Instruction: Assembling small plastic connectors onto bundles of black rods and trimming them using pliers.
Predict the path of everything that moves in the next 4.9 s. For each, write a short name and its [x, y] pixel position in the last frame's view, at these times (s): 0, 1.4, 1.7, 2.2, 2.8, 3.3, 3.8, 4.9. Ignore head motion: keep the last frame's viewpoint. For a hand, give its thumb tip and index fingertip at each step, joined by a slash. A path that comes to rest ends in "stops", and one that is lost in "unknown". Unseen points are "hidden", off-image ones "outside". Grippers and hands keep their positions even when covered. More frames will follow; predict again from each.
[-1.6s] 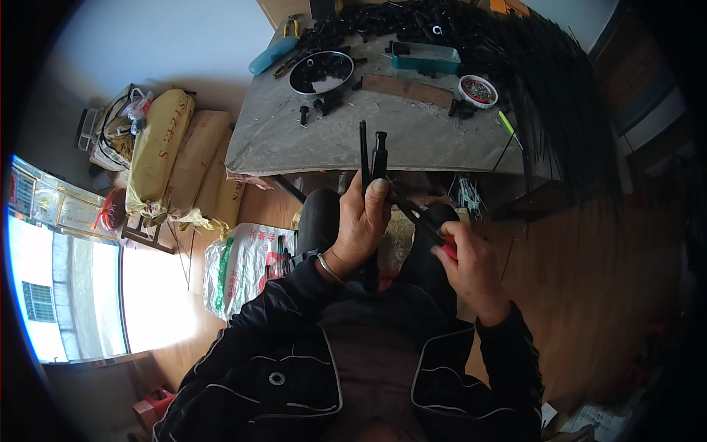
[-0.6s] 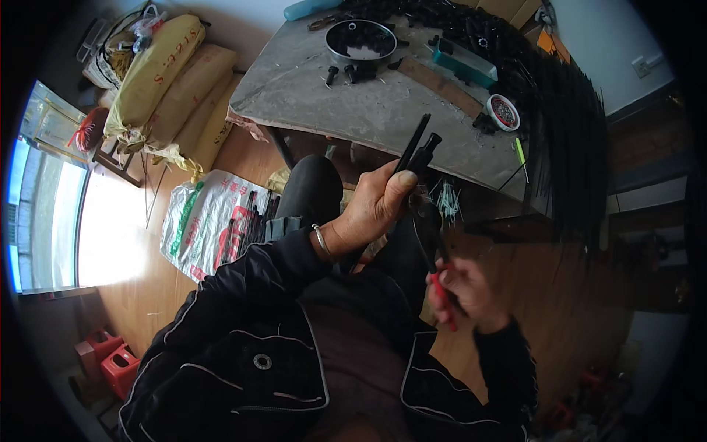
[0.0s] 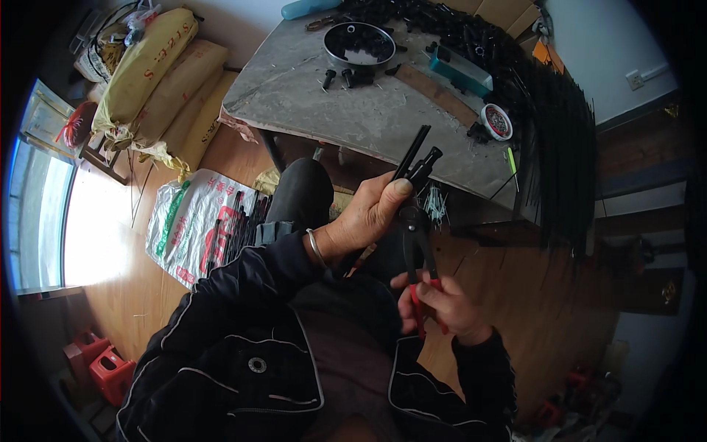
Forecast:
red-handled pliers: [421, 265] [438, 247] [452, 236] [440, 238] [426, 239] [430, 261] [430, 268] [417, 259]
bundle of black rods with connector: [392, 197] [382, 195] [380, 195] [381, 191] [383, 194] [386, 196] [386, 198] [378, 195]
right hand: [417, 283]/[398, 284] [436, 272]/[440, 257] [460, 259]/[480, 241] [446, 259]/[463, 242] [429, 258]/[432, 238] [435, 280]/[431, 268] [444, 279]/[428, 280] [407, 293]/[404, 273]

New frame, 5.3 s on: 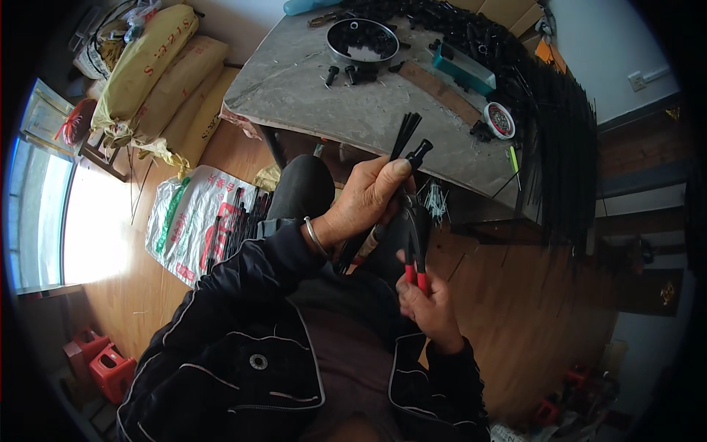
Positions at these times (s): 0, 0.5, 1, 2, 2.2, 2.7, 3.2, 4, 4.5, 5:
red-handled pliers: [416, 260] [426, 267] [411, 262] [495, 105] [504, 106] [504, 103] [524, 118] [446, 181] [448, 190] [442, 195]
bundle of black rods with connector: [383, 192] [388, 197] [386, 193] [378, 168] [378, 168] [379, 174] [381, 187] [387, 203] [378, 192] [379, 199]
left hand: [406, 160]/[410, 189] [412, 163]/[418, 205] [411, 159]/[415, 198] [393, 131]/[401, 164] [395, 131]/[403, 163] [400, 135]/[405, 168] [401, 151]/[408, 181] [407, 177]/[410, 192] [397, 160]/[414, 174] [400, 163]/[415, 178]
right hand: [404, 286]/[403, 257] [424, 288]/[404, 268] [398, 275]/[385, 284] [497, 115]/[502, 118] [503, 116]/[509, 120] [505, 113]/[508, 114] [507, 113]/[502, 116] [431, 170]/[424, 172] [426, 180]/[414, 187] [416, 188]/[405, 195]

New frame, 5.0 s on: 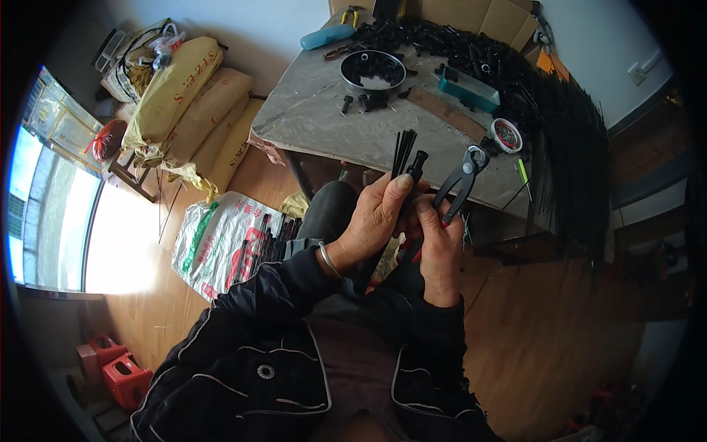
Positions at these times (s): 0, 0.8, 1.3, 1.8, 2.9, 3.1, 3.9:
red-handled pliers: [447, 204] [438, 267] [428, 278] [437, 284] [451, 274] [443, 205] [444, 151]
bundle of black rods with connector: [389, 210] [376, 198] [388, 206] [394, 212] [402, 212] [398, 193] [375, 136]
left hand: [405, 175]/[422, 191] [383, 155]/[409, 194] [404, 169]/[420, 213] [410, 177]/[425, 218] [420, 178]/[429, 218] [413, 161]/[424, 184] [363, 68]/[393, 108]
right hand: [422, 199]/[414, 207] [426, 261]/[418, 259] [416, 280]/[405, 280] [430, 279]/[407, 278] [433, 280]/[429, 275] [437, 223]/[443, 214] [430, 156]/[445, 145]

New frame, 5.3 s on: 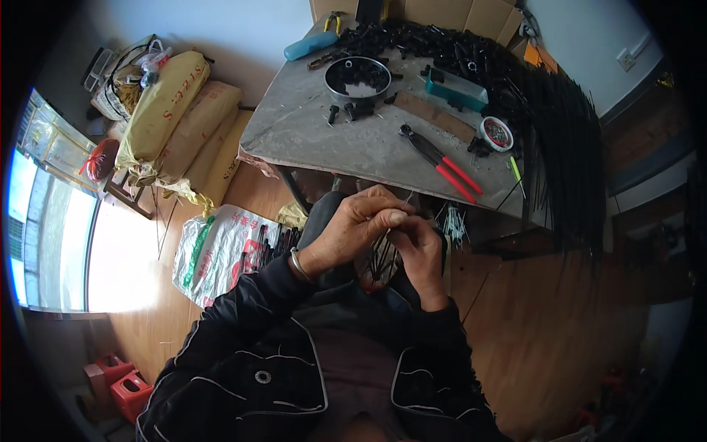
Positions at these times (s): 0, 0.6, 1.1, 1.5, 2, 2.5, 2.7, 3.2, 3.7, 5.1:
bundle of black rods with connector: [384, 245] [378, 247] [395, 236] [384, 228] [382, 222] [383, 235] [385, 227] [382, 232] [388, 234] [399, 249]
small black plastic connector: hidden hidden hidden hidden hidden hidden [395, 161] [394, 188] [402, 192] [411, 226]
left hand: [399, 211]/[406, 206] [403, 229]/[395, 232] [412, 187]/[413, 192] [371, 95]/[371, 85] [358, 83]/[359, 77] [379, 86]/[373, 90] [400, 146]/[402, 157] [392, 171]/[404, 182] [399, 175]/[406, 182] [403, 226]/[421, 216]
right hand: [387, 234]/[395, 224] [389, 236]/[391, 236] [396, 210]/[396, 205] [394, 212]/[398, 211] [385, 212]/[387, 210] [379, 224]/[380, 221] [385, 213]/[381, 212] [386, 212]/[380, 209] [389, 211]/[385, 208] [392, 241]/[394, 234]

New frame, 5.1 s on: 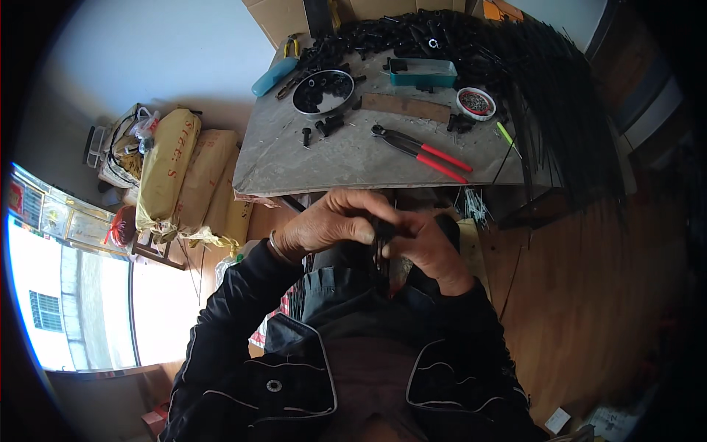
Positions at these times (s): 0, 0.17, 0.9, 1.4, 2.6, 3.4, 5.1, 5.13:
red-handled pliers: [421, 151] [421, 151] [421, 151] [421, 151] [421, 151] [421, 151] [390, 268] [392, 270]
bundle of black rods with connector: [383, 252] [383, 246] [380, 245] [371, 247] [361, 247] [333, 240] [340, 237] [344, 236]
small black plastic connector: [383, 228] [389, 205] [376, 203] [358, 204] [345, 207] [326, 209] hidden hidden
left hand: [373, 230]/[394, 214] [387, 214]/[403, 188] [389, 208]/[382, 191] [371, 214]/[373, 191] [363, 215]/[366, 211] [294, 192]/[339, 213] [315, 194]/[355, 212] [318, 196]/[359, 214]
right hand: [379, 245]/[381, 237] [385, 224]/[391, 224] [372, 220]/[384, 224] [373, 224]/[373, 219] [372, 237]/[365, 223] [332, 205]/[349, 200] [396, 274]/[401, 263] [397, 287]/[400, 275]

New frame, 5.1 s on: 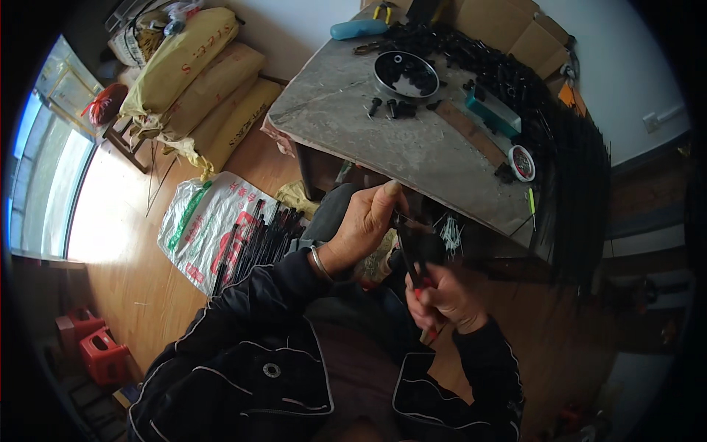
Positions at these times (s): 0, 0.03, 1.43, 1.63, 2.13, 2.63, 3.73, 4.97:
red-handled pliers: [418, 274] [422, 278] [421, 281] [423, 282] [419, 284] [415, 283] [525, 155] [443, 190]
bundle of black rods with connector: [387, 227] [392, 227] [390, 230] [389, 229] [390, 230] [389, 229] [376, 214] [388, 216]
left hand: [391, 176]/[405, 207] [394, 179]/[407, 211] [396, 185]/[405, 232] [396, 185]/[404, 233] [402, 191]/[403, 238] [401, 189]/[399, 241] [389, 174]/[403, 219] [392, 201]/[410, 186]
right hand: [419, 281]/[423, 272] [419, 295]/[419, 284] [417, 283]/[401, 290] [420, 282]/[404, 290] [416, 284]/[406, 301] [409, 282]/[408, 308] [523, 162]/[530, 159] [433, 175]/[424, 196]

